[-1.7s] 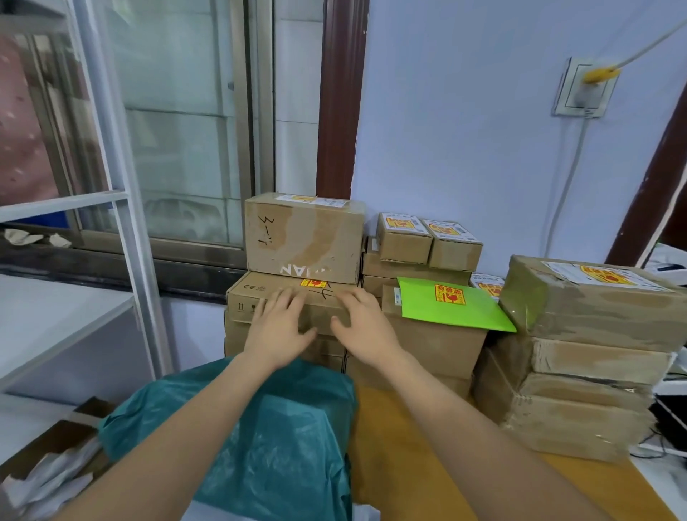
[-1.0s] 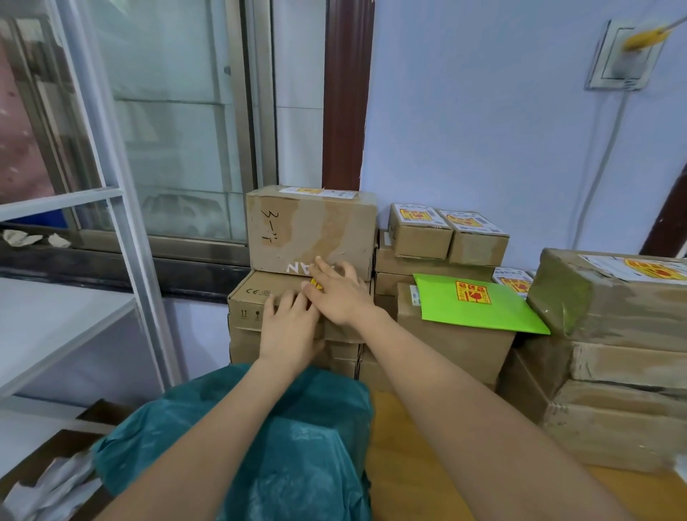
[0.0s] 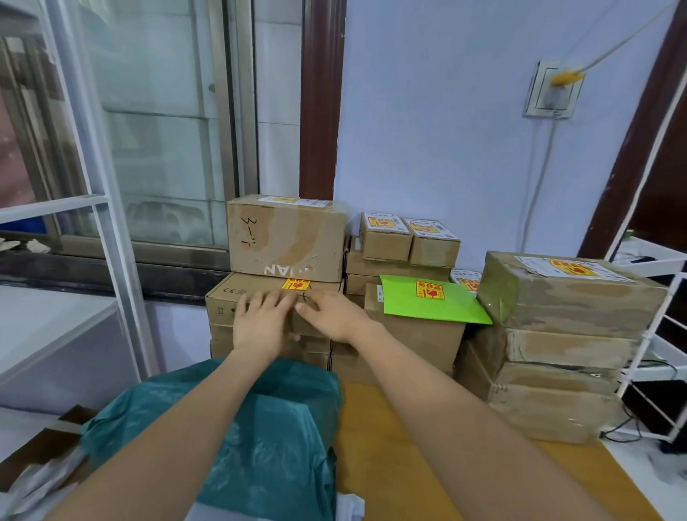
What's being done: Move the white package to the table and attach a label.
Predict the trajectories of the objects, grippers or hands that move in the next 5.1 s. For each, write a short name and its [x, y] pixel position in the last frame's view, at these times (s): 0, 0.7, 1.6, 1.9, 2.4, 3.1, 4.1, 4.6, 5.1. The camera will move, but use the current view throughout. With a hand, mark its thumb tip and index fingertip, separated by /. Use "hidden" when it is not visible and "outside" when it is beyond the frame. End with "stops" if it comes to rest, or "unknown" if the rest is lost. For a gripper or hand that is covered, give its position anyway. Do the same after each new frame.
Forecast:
teal plastic mailer package: [252, 432] [252, 432] [237, 439] [240, 437] [247, 427] [295, 382] [323, 371] [339, 401] [341, 407]
left hand: [300, 327]/[295, 285] [237, 352]/[239, 333] [195, 412]/[183, 377] [204, 408]/[177, 372] [204, 393]/[184, 367] [220, 380]/[171, 334] [273, 358]/[261, 335] [298, 384]/[283, 382] [312, 406]/[295, 395]
right hand: [297, 304]/[303, 296] [321, 363]/[317, 327] [295, 489]/[289, 412] [290, 519]/[290, 406] [299, 487]/[295, 402] [358, 361]/[371, 327] [378, 372]/[396, 336] [422, 363]/[424, 368] [383, 409]/[382, 405]

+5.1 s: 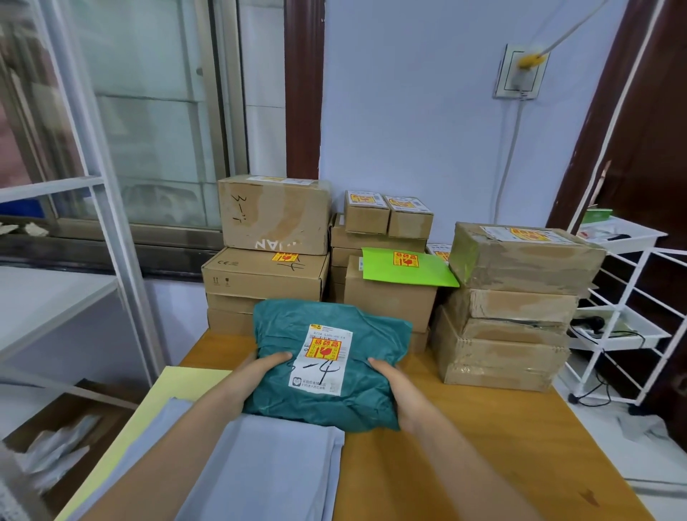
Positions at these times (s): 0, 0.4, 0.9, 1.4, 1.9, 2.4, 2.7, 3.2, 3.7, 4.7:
teal plastic mailer package: [326, 363] [336, 352] [323, 315] [285, 258] [271, 216] [270, 233] [269, 230] [268, 235] [269, 235] [263, 240]
left hand: [298, 355]/[285, 352] [300, 352]/[285, 331] [289, 322]/[269, 295] [234, 242]/[206, 246] [221, 203]/[214, 204] [226, 220]/[208, 221] [224, 213]/[202, 206] [226, 215]/[208, 206] [263, 247]/[244, 211] [252, 200]/[246, 190]
right hand: [361, 359]/[362, 359] [374, 356]/[371, 346] [372, 318]/[369, 303] [341, 247]/[337, 238] [320, 211]/[321, 204] [308, 222]/[315, 216] [308, 221]/[313, 220] [305, 225]/[305, 234] [285, 219]/[294, 197] [284, 221]/[299, 203]

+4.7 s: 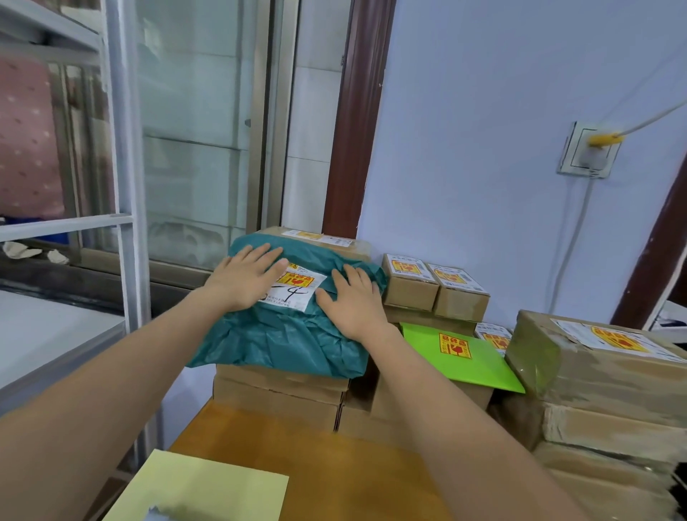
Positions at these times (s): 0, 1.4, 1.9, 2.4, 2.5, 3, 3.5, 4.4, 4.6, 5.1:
teal plastic mailer package: [290, 305] [295, 310] [287, 314] [283, 354] stops
white plastic mailer package: [157, 515] [157, 515] [157, 515] [157, 515] [157, 515] [157, 515] outside outside outside outside
left hand: [285, 262]/[278, 247] [264, 260]/[256, 264] [246, 292]/[233, 268] [232, 405]/[226, 370] [230, 437]/[222, 408] [194, 489]/[188, 466] outside [196, 495]/[194, 501] [195, 473]/[228, 478] [240, 518]/[261, 516]
right hand: [318, 288]/[335, 266] [316, 288]/[331, 287] [332, 299]/[347, 287] [355, 393]/[363, 362] [360, 422]/[365, 389] outside/[377, 488] outside outside outside/[463, 500] outside

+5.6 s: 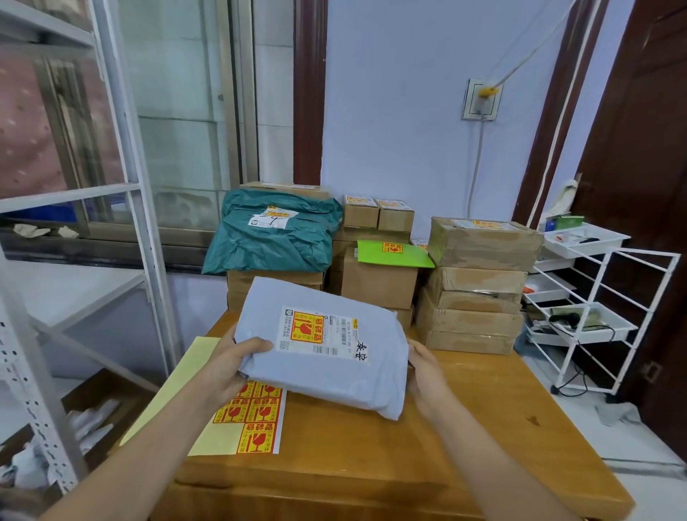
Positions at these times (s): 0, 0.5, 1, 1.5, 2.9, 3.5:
white plastic mailer package: [322, 344] [334, 342] [339, 342] [359, 324] [288, 181] [275, 185]
left hand: [276, 345]/[269, 320] [291, 354]/[279, 319] [293, 327]/[277, 311] [305, 307]/[291, 295] [248, 197]/[248, 193] [233, 195]/[218, 195]
right hand: [399, 346]/[391, 344] [388, 322]/[386, 325] [381, 334]/[390, 319] [392, 324]/[394, 308] [337, 203]/[337, 189] [313, 215]/[315, 200]

